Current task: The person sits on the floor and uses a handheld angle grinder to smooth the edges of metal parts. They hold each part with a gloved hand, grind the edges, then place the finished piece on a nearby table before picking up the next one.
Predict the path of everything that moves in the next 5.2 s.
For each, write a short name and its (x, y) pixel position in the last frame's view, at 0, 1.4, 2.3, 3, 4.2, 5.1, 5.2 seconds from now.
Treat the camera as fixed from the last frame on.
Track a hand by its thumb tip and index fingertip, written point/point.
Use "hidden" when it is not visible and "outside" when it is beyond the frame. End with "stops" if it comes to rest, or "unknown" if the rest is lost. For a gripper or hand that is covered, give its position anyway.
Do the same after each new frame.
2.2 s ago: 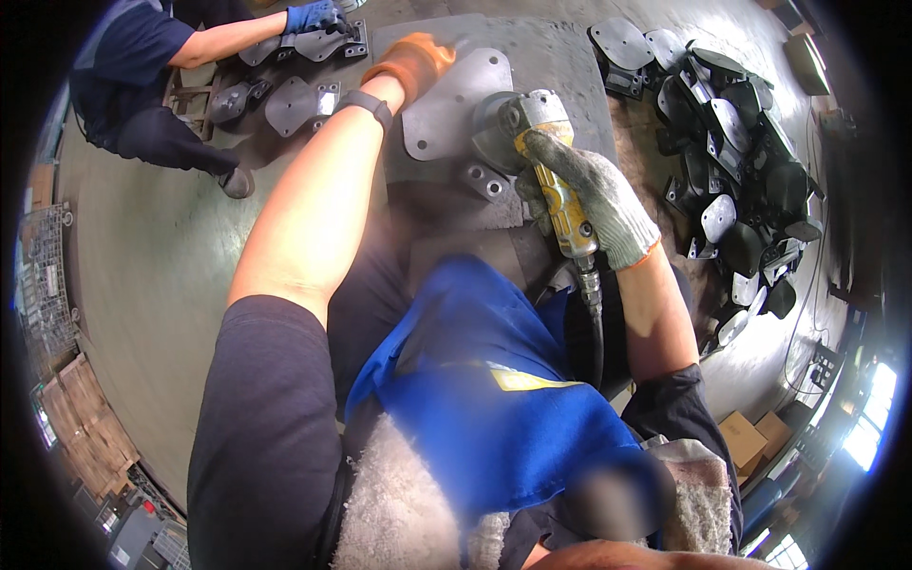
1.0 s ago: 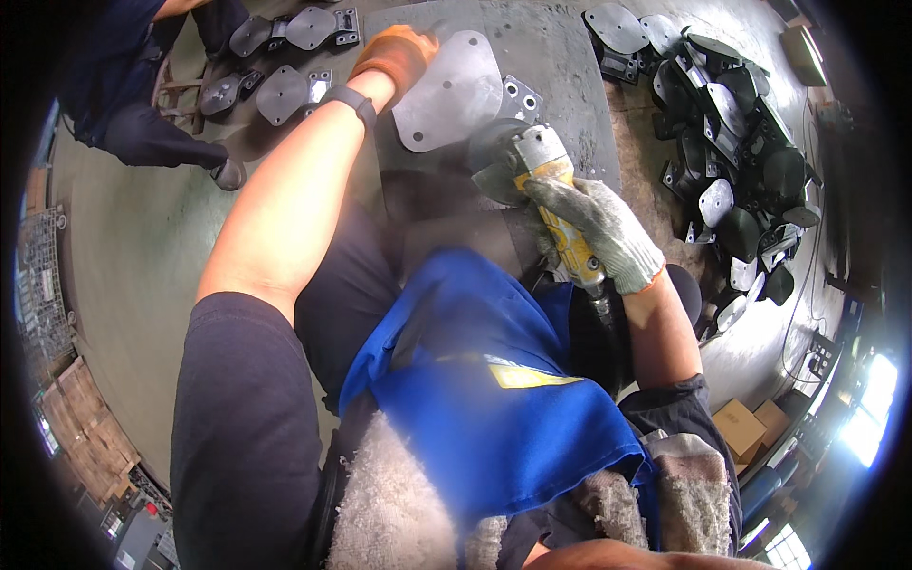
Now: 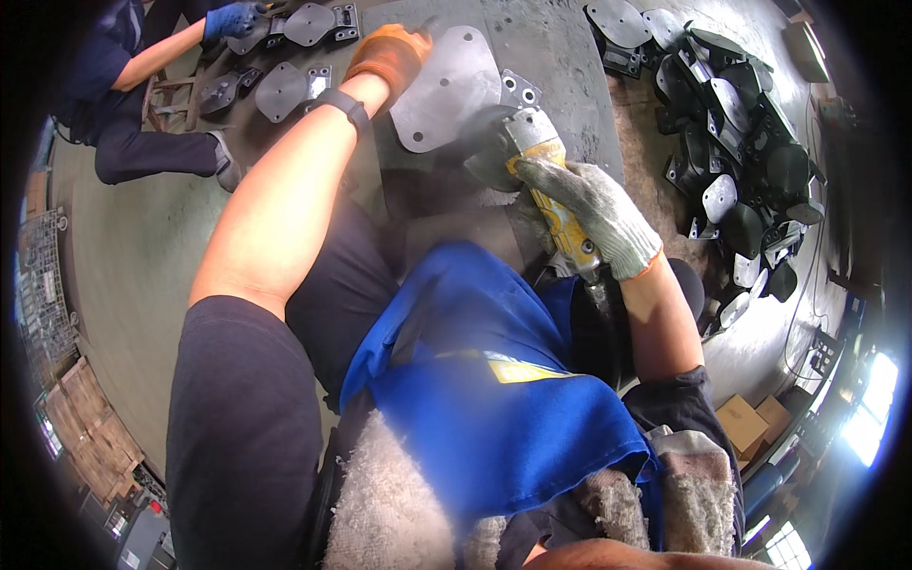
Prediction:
yellow angle grinder: (549, 184) (557, 151) (537, 191) (549, 183) (556, 168) (552, 172) (561, 185)
right hand: (532, 174)/(526, 186) (530, 115)/(521, 151) (519, 178)/(510, 203) (535, 178)/(535, 192) (539, 162)/(539, 182) (534, 167)/(535, 184) (542, 178)/(541, 194)

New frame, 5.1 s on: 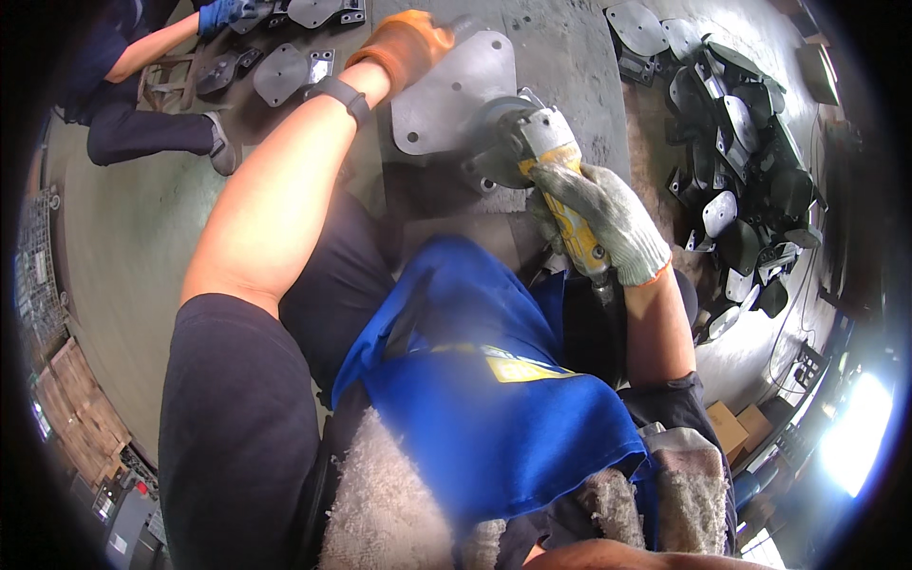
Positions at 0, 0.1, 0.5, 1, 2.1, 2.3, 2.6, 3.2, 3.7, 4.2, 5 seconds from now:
yellow angle grinder: (563, 187) (571, 200) (550, 199) (561, 199) (542, 207) (553, 217) (535, 211) (560, 223) (545, 197) (559, 217) (552, 195)
left hand: (434, 30)/(415, 34) (429, 33)/(412, 32) (426, 30)/(413, 30) (426, 33)/(412, 31) (430, 30)/(417, 28) (418, 36)/(412, 31) (410, 50)/(413, 50) (423, 32)/(412, 28) (427, 27)/(409, 28) (444, 27)/(421, 32) (434, 35)/(421, 31)
right hand: (546, 181)/(544, 196) (553, 193)/(549, 206) (536, 195)/(533, 202) (541, 181)/(536, 198) (526, 199)/(521, 205) (532, 206)/(526, 213) (515, 200)/(512, 211) (540, 212)/(534, 222) (529, 191)/(526, 200) (538, 207)/(535, 214) (537, 170)/(525, 192)

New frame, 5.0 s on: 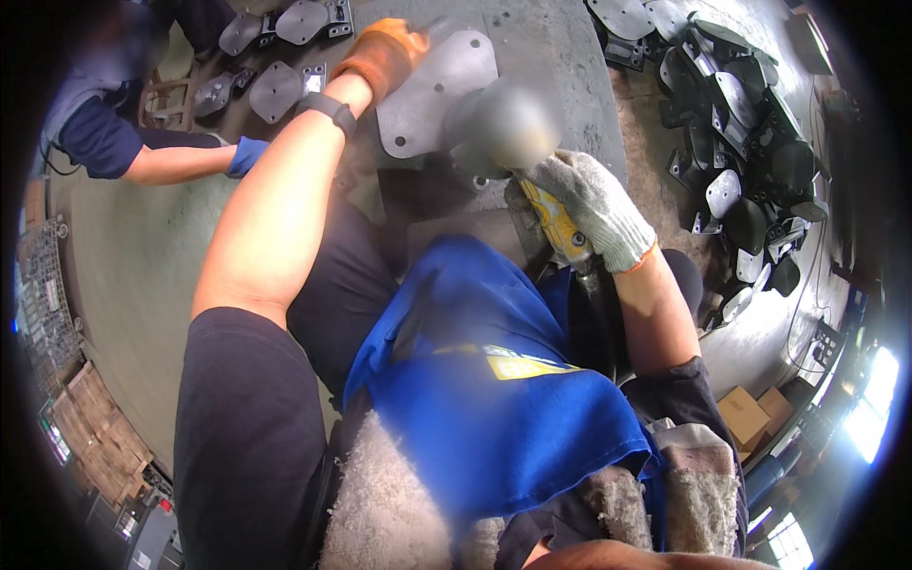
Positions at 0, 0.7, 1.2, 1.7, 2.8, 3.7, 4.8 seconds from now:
yellow angle grinder: (543, 185) (547, 184) (561, 214) (530, 199) (533, 189) (546, 156) (530, 243)
gray metal bracket with rounded plate: (439, 94) (437, 93) (430, 95) (431, 98) (434, 98) (432, 95) (427, 121)
left hand: (415, 40)/(403, 38) (415, 41)/(402, 37) (397, 34)/(373, 54) (395, 36)/(379, 58) (389, 53)/(387, 51) (400, 48)/(386, 53) (385, 58)/(369, 87)
right hand: (523, 162)/(517, 185) (531, 167)/(527, 188) (548, 206)/(539, 218) (515, 192)/(509, 201) (513, 181)/(504, 189) (527, 139)/(516, 157) (517, 235)/(512, 249)

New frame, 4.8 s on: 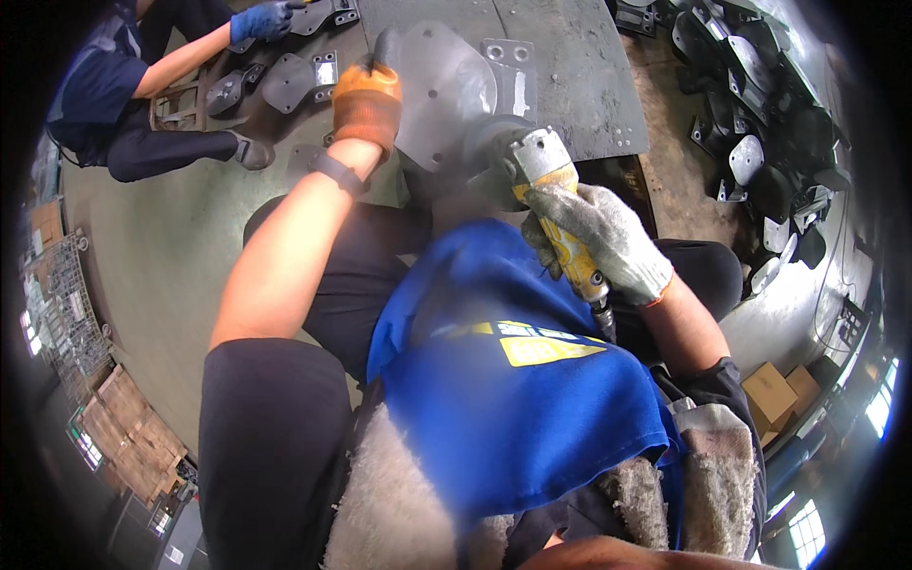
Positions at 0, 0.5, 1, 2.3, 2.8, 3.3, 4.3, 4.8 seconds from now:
yellow angle grinder: (554, 208) (529, 206) (529, 195) (542, 163) (604, 209) (586, 201) (566, 151) (549, 138)
gray metal bracket with rounded plate: (442, 95) (445, 101) (443, 101) (443, 95) (425, 84) (418, 88) (446, 86) (460, 83)
left hand: (393, 37)/(380, 67) (390, 64)/(371, 59) (387, 49)/(380, 64) (406, 56)/(386, 77) (396, 26)/(373, 42) (389, 38)/(365, 51) (396, 44)/(389, 41) (402, 52)/(416, 32)
right hand: (540, 200)/(536, 215) (507, 200)/(511, 215) (509, 188)/(514, 210) (526, 143)/(526, 182) (587, 201)/(578, 206) (577, 179)/(563, 207) (544, 150)/(557, 169) (524, 137)/(542, 158)

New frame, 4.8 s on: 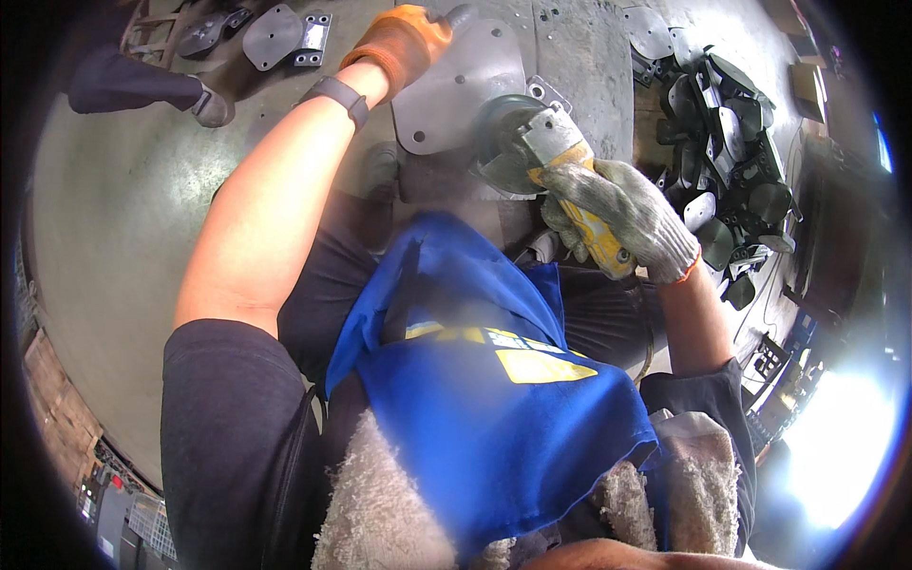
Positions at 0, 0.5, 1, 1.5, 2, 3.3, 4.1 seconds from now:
yellow angle grinder: (573, 181) (574, 186) (575, 180) (575, 200) (579, 252) (595, 211) (557, 241)
gray metal bracket with rounded plate: (460, 85) (465, 84) (465, 82) (464, 79) (452, 79) (457, 83) (424, 78)
left hand: (414, 37)/(434, 21) (436, 20)/(413, 30) (456, 31)/(431, 29) (440, 23)/(416, 26) (442, 18)/(417, 22) (454, 21)/(424, 22) (407, 18)/(399, 19)
right hand: (559, 179)/(552, 194) (558, 181)/(552, 198) (567, 171)/(559, 196) (561, 198)/(560, 221) (573, 245)/(555, 254) (585, 210)/(572, 210) (551, 230)/(532, 246)

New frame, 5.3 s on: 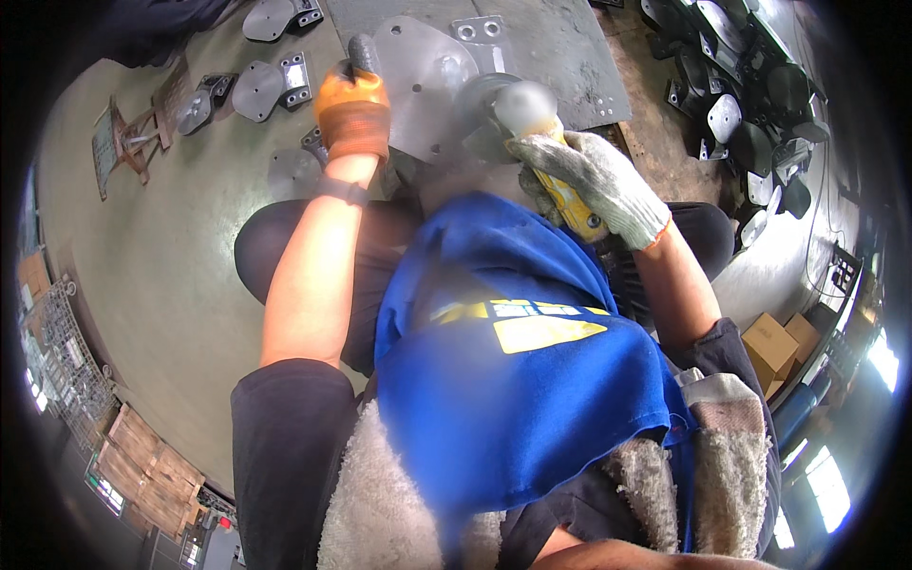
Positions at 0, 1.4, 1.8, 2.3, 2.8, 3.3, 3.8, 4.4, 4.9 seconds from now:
yellow angle grinder: (547, 157) (561, 169) (574, 152) (573, 129) (576, 138) (571, 137) (556, 147) (567, 172) (558, 151)
gray metal bracket with rounded plate: (420, 91) (396, 82) (397, 80) (396, 80) (393, 80) (384, 82) (373, 82) (376, 80) (380, 78)
left hand: (364, 35)/(363, 74) (370, 22)/(346, 44) (371, 19)/(348, 40) (373, 20)/(346, 45) (368, 20)/(347, 40) (358, 25)/(338, 39) (344, 26)/(333, 37) (357, 19)/(336, 39) (358, 18)/(336, 41)
right hand: (530, 165)/(527, 166) (548, 169)/(541, 183) (560, 155)/(547, 154) (572, 118)/(557, 138) (568, 125)/(556, 150) (560, 137)/(543, 139) (547, 146)/(537, 159) (557, 170)/(549, 190) (548, 145)/(535, 159)

